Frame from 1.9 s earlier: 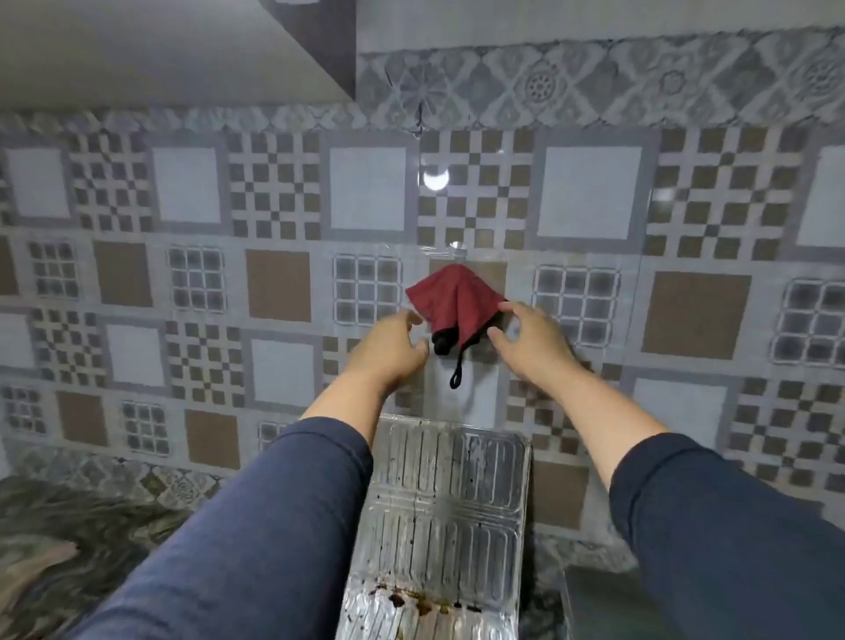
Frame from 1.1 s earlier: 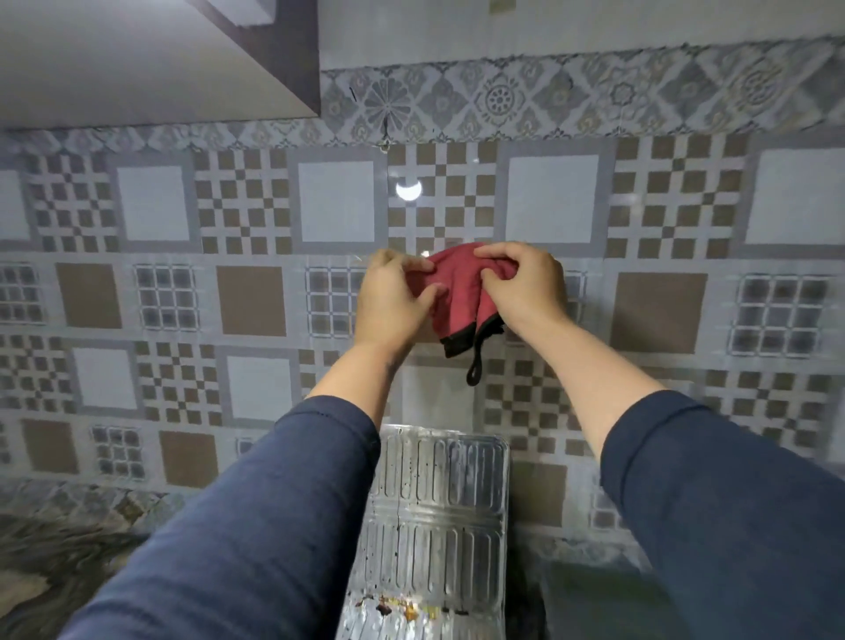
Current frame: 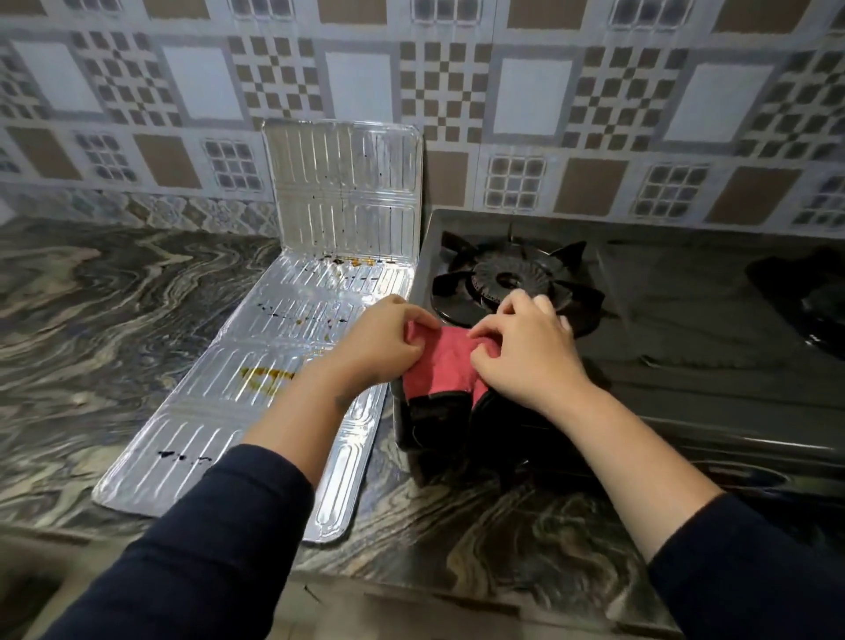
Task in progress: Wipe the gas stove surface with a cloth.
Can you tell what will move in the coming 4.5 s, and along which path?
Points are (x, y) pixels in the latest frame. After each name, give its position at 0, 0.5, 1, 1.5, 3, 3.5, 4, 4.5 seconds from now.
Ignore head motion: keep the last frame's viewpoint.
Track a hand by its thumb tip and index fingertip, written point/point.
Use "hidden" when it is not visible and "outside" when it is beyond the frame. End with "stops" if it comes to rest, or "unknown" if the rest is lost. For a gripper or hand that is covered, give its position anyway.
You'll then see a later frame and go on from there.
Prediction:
red cloth with black trim: (446, 366) (432, 347) (489, 362) (543, 367) (653, 374) (795, 375) outside outside
left hand: (418, 337)/(440, 323) (405, 341)/(419, 312) (415, 349)/(426, 316) (426, 349)/(424, 330) (588, 351)/(607, 347) (691, 373)/(708, 355) (834, 368)/outside outside
right hand: (482, 344)/(467, 338) (410, 358)/(423, 318) (447, 367)/(475, 331) (521, 367)/(539, 334) (610, 364)/(631, 337) (747, 352)/(778, 338) outside outside

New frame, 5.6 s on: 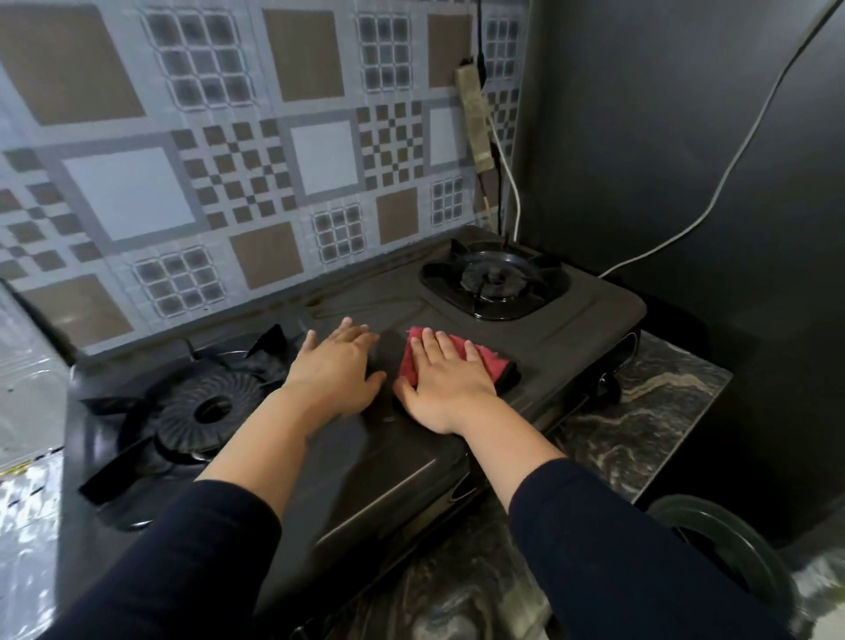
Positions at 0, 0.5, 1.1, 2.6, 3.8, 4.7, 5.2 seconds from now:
red cloth with black trim: (452, 359) (424, 333) (382, 270) (443, 241) (368, 332) (309, 298) (217, 317)
left hand: (384, 371)/(377, 325) (354, 360)/(343, 323) (371, 322)/(355, 296) (345, 282)/(332, 259) (308, 342)/(271, 318) (199, 337)/(143, 317) (171, 379)/(87, 370)
right hand: (395, 376)/(414, 334) (380, 349)/(407, 311) (354, 281)/(373, 260) (387, 255)/(416, 248) (333, 365)/(319, 333) (287, 318)/(291, 294) (210, 339)/(195, 315)

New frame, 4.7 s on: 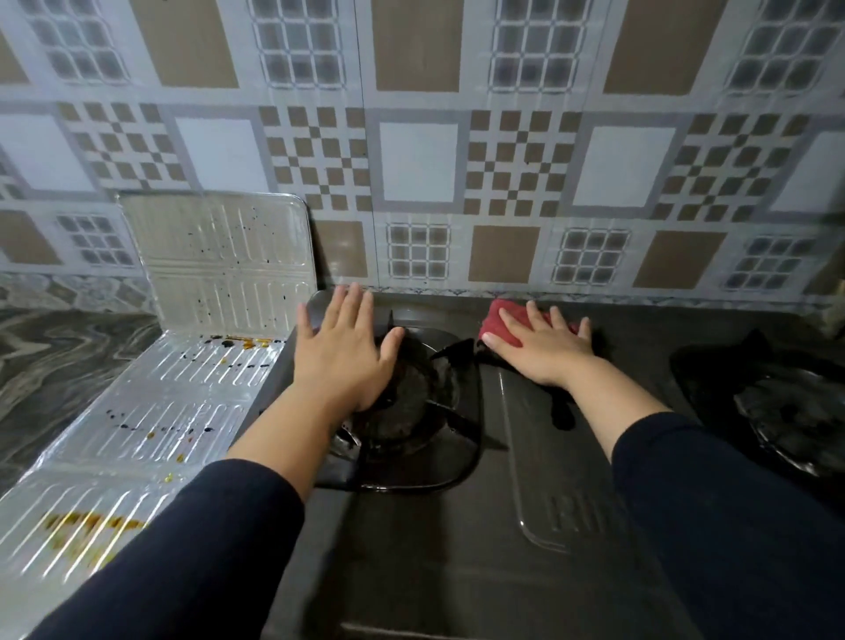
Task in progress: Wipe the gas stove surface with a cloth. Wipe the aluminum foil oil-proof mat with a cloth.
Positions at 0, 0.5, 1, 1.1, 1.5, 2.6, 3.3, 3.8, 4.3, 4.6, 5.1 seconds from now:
red cloth with black trim: (518, 323) (426, 301) (315, 298) (317, 298) (420, 299) (358, 552) outside outside (191, 465) (100, 580) outside
ribbed aluminum foil mat: (178, 396) (178, 396) (178, 396) (178, 396) (178, 396) (178, 396) (178, 396) (185, 414) (181, 409) (185, 410) (191, 410)
left hand: (397, 324)/(367, 282) (360, 348)/(314, 307) (342, 347)/(311, 303) (341, 349)/(311, 305) (349, 351)/(314, 307) (295, 379)/(296, 339) outside outside outside outside outside
right hand: (485, 335)/(502, 309) (410, 320)/(411, 289) (301, 316)/(299, 287) (307, 313)/(301, 289) (430, 317)/(404, 299) (322, 576)/(365, 498) outside outside (154, 478)/(187, 439) (48, 612)/(75, 549) outside

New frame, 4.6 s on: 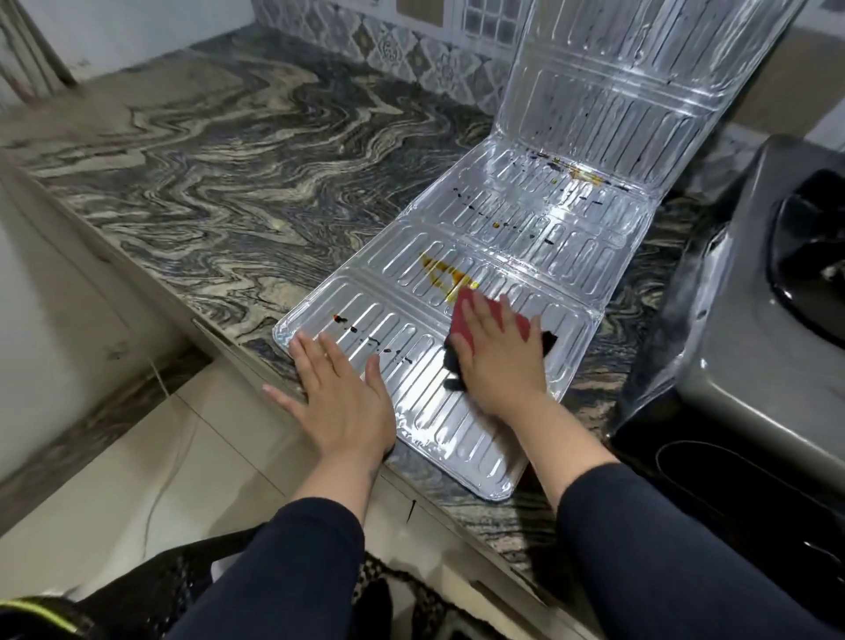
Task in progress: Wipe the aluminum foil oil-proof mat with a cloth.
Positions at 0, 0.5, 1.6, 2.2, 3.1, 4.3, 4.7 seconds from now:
red cloth with black trim: (488, 327) (440, 364) (348, 312) (374, 262) (328, 321) (416, 333) (423, 278)
ribbed aluminum foil mat: (531, 218) (534, 221) (534, 214) (535, 213) (541, 220) (529, 259) (497, 258)
left hand: (368, 355)/(319, 334) (316, 319)/(274, 292) (301, 319)/(277, 286) (300, 318)/(276, 287) (275, 317)/(252, 287) (375, 269)/(359, 238) (346, 274)/(328, 244)
right hand: (458, 330)/(467, 293) (412, 387)/(410, 337) (326, 334)/(310, 308) (356, 272)/(346, 247) (313, 339)/(298, 316) (392, 358)/(395, 335) (420, 284)/(412, 265)

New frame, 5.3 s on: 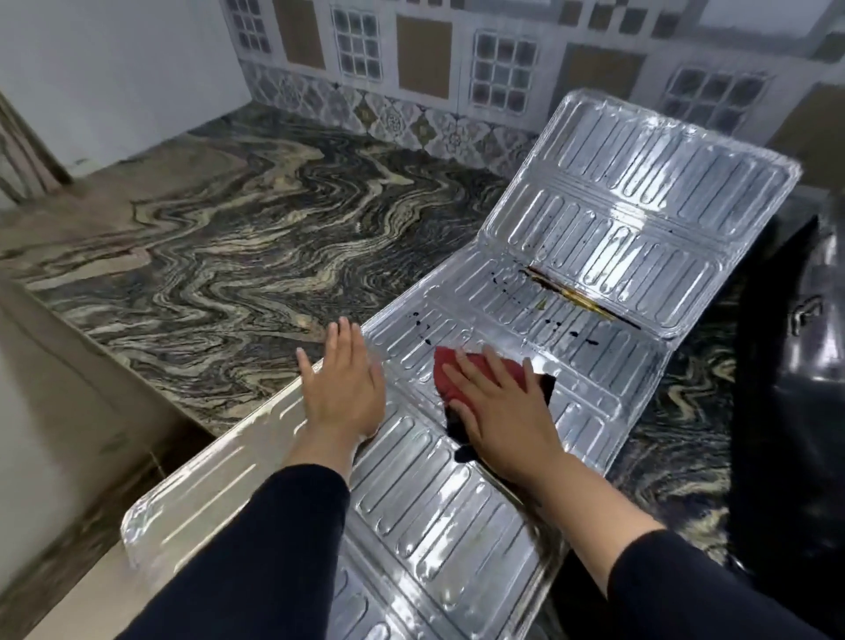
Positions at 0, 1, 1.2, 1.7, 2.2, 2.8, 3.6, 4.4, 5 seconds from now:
red cloth with black trim: (478, 379) (434, 325) (477, 335) (454, 303) (517, 378) (573, 343) (401, 332) (497, 333) (473, 302)
ribbed aluminum foil mat: (508, 350) (506, 344) (501, 345) (498, 358) (457, 381) (433, 395) (423, 408) (430, 397) (446, 403)
left hand: (374, 352)/(354, 319) (366, 352)/(346, 317) (371, 350)/(348, 317) (367, 351)/(347, 316) (338, 353)/(316, 317) (366, 355)/(336, 322) (353, 353)/(334, 320) (360, 356)/(336, 324) (408, 304)/(389, 276)
right hand: (455, 398)/(444, 360) (410, 337)/(412, 310) (464, 348)/(459, 318) (421, 311)/(424, 282) (473, 384)/(481, 343) (534, 346)/(553, 315) (388, 356)/(361, 333) (467, 344)/(464, 311) (450, 312)/(437, 287)

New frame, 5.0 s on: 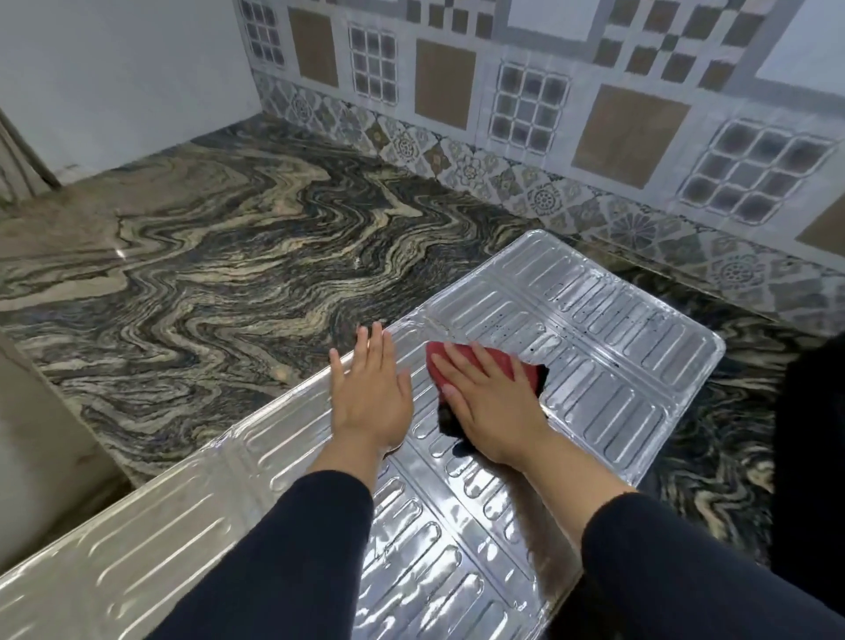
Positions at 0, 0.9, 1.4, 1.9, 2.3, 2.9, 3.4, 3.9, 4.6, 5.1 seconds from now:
red cloth with black trim: (475, 369) (512, 329) (650, 355) (545, 277) (670, 351) (576, 420) (497, 488) (507, 436) (430, 368) (498, 284)
ribbed aluminum foil mat: (436, 482) (431, 485) (432, 458) (468, 427) (436, 459) (396, 473) (314, 552) (317, 546) (323, 528) (341, 500)
left hand: (402, 363)/(384, 326) (405, 362)/(383, 324) (466, 332)/(440, 296) (485, 333)/(449, 298) (484, 335)/(450, 300) (463, 352)/(432, 304) (436, 482)/(369, 397) (429, 470)/(367, 400) (363, 368)/(338, 330) (364, 365)/(336, 327)
right hand: (448, 382)/(436, 346) (482, 330)/(481, 304) (612, 348)/(623, 323) (520, 276)/(522, 256) (631, 341)/(647, 320) (531, 418)/(537, 379) (452, 511)/(452, 450) (469, 447)/(465, 402) (400, 380)/(387, 352) (467, 287)/(472, 269)

